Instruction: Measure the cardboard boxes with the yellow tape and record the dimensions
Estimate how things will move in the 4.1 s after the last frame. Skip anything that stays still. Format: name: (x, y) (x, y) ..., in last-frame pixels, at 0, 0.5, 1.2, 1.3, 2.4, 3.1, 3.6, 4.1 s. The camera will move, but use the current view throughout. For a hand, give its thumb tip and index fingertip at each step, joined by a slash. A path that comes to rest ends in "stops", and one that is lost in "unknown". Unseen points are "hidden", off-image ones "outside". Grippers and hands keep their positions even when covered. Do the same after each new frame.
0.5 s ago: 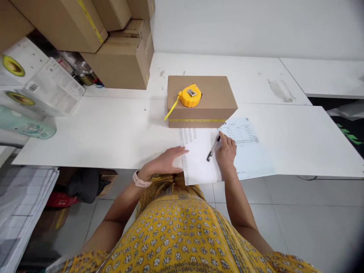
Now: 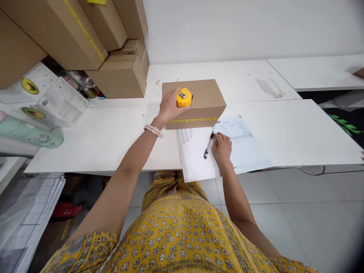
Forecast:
yellow tape measure: (184, 98) (194, 137) (150, 100) (145, 99) (148, 97) (191, 142) (197, 122) (200, 123)
left hand: (187, 107)/(183, 89) (197, 148)/(197, 127) (151, 103)/(152, 96) (147, 101)/(149, 96) (146, 95)/(153, 98) (196, 142)/(196, 137) (204, 114)/(199, 119) (209, 116)/(201, 121)
right hand: (218, 141)/(214, 134) (214, 131)/(202, 131) (247, 76)/(243, 93) (246, 75)/(243, 92) (214, 89)/(218, 97) (203, 67)/(200, 78) (197, 75)/(191, 78) (191, 83)/(188, 82)

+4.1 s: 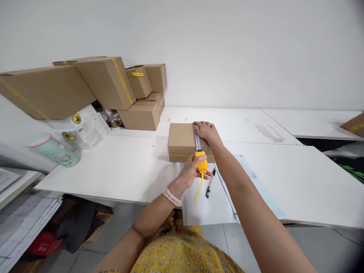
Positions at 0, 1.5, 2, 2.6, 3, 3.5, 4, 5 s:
yellow tape measure: (201, 161) (160, 135) (191, 177) (194, 181) (193, 182) (184, 172) (155, 160) (181, 201)
small cardboard box with a yellow tape stripe: (191, 143) (195, 139) (195, 139) (195, 139) (195, 139) (196, 140) (191, 155) (185, 141)
left hand: (209, 156)/(203, 159) (167, 134)/(160, 129) (197, 179)/(192, 170) (201, 184)/(196, 173) (200, 186)/(196, 174) (189, 184)/(183, 162) (160, 159)/(154, 151) (184, 218)/(189, 187)
right hand: (196, 125)/(194, 123) (216, 121)/(216, 126) (216, 124)/(210, 124) (209, 128)/(200, 120) (206, 127)/(199, 121) (213, 127)/(209, 125) (213, 151)/(210, 145) (239, 146)/(234, 138)

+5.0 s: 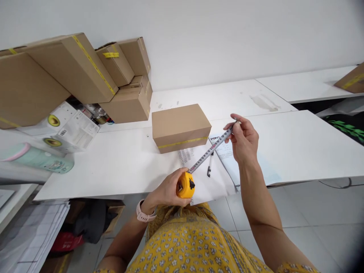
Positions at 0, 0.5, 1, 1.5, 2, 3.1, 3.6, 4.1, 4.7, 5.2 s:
yellow tape measure: (185, 186) (190, 177) (171, 117) stops
black and clear pen: (210, 164) (210, 164) (211, 163) (225, 159) (210, 150) stops
left hand: (190, 201)/(191, 172) (194, 190)/(189, 165) (175, 125)/(172, 112) (196, 173)/(194, 162) (200, 180)/(197, 166) stops
right hand: (238, 121)/(231, 114) (206, 163)/(204, 158) (209, 158)/(211, 153) (212, 156)/(211, 157) (194, 152)/(197, 154) (194, 154)/(199, 156) stops

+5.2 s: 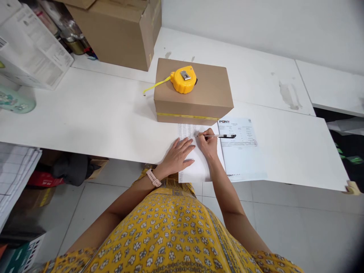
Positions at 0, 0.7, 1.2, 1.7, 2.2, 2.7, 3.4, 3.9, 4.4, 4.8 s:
black and clear pen: (217, 136) (216, 137) (216, 137) (217, 136) (218, 137) (217, 136) (219, 138) (219, 138) (229, 143) (210, 147)
right hand: (199, 134)/(203, 137) (199, 134)/(203, 137) (199, 134)/(203, 137) (200, 134)/(203, 137) (200, 134)/(204, 137) (200, 134)/(203, 137) (201, 133)/(204, 137) (200, 134)/(203, 137) (210, 131)/(212, 135) (217, 144)/(212, 132)

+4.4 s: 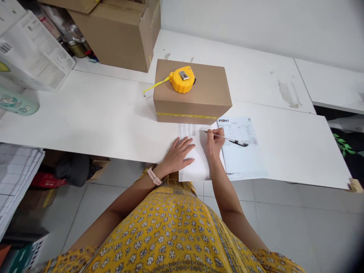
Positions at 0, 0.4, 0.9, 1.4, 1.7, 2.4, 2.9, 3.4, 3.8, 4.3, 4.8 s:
yellow tape measure: (183, 80) (183, 80) (184, 78) (194, 134) (184, 130) (138, 72) (138, 73) (138, 74) (143, 95) (195, 131) (198, 128)
black and clear pen: (226, 139) (209, 145) (210, 149) stops
left hand: (193, 159)/(194, 146) (192, 154)/(193, 146) (189, 88)/(188, 70) (198, 134)/(200, 113) (187, 129)/(188, 107) (140, 58)/(143, 67) (139, 59)/(145, 70) (140, 60)/(144, 70) (147, 99)/(156, 95) (203, 124)/(202, 127) (212, 122)/(208, 127)
right hand: (210, 130)/(211, 135) (217, 143)/(212, 132) (215, 141)/(210, 136) (224, 130)/(202, 135) (216, 125)/(207, 132) (223, 79)/(228, 85) (222, 80)/(225, 89) (221, 80)/(226, 89) (232, 69)/(232, 82) (215, 53)/(208, 51) (202, 66)/(197, 62)

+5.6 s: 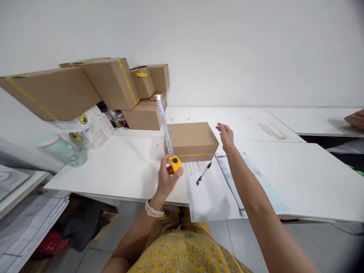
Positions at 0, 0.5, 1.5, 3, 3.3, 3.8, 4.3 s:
yellow tape measure: (175, 164) (161, 144) (181, 172) (182, 174) (176, 172) (167, 186) (180, 201)
small cardboard box with a yellow tape stripe: (191, 142) (191, 140) (190, 133) (190, 133) (189, 134) (184, 143) (186, 143)
left hand: (183, 166)/(173, 156) (164, 141)/(162, 137) (182, 169)/(185, 166) (186, 174)/(186, 167) (177, 171)/(178, 163) (171, 190)/(171, 175) (183, 217)/(182, 185)
right hand: (218, 124)/(215, 125) (214, 126)/(215, 123) (207, 121)/(200, 115) (198, 122)/(193, 116) (203, 121)/(200, 113) (199, 149)/(195, 143) (208, 167)/(207, 173)

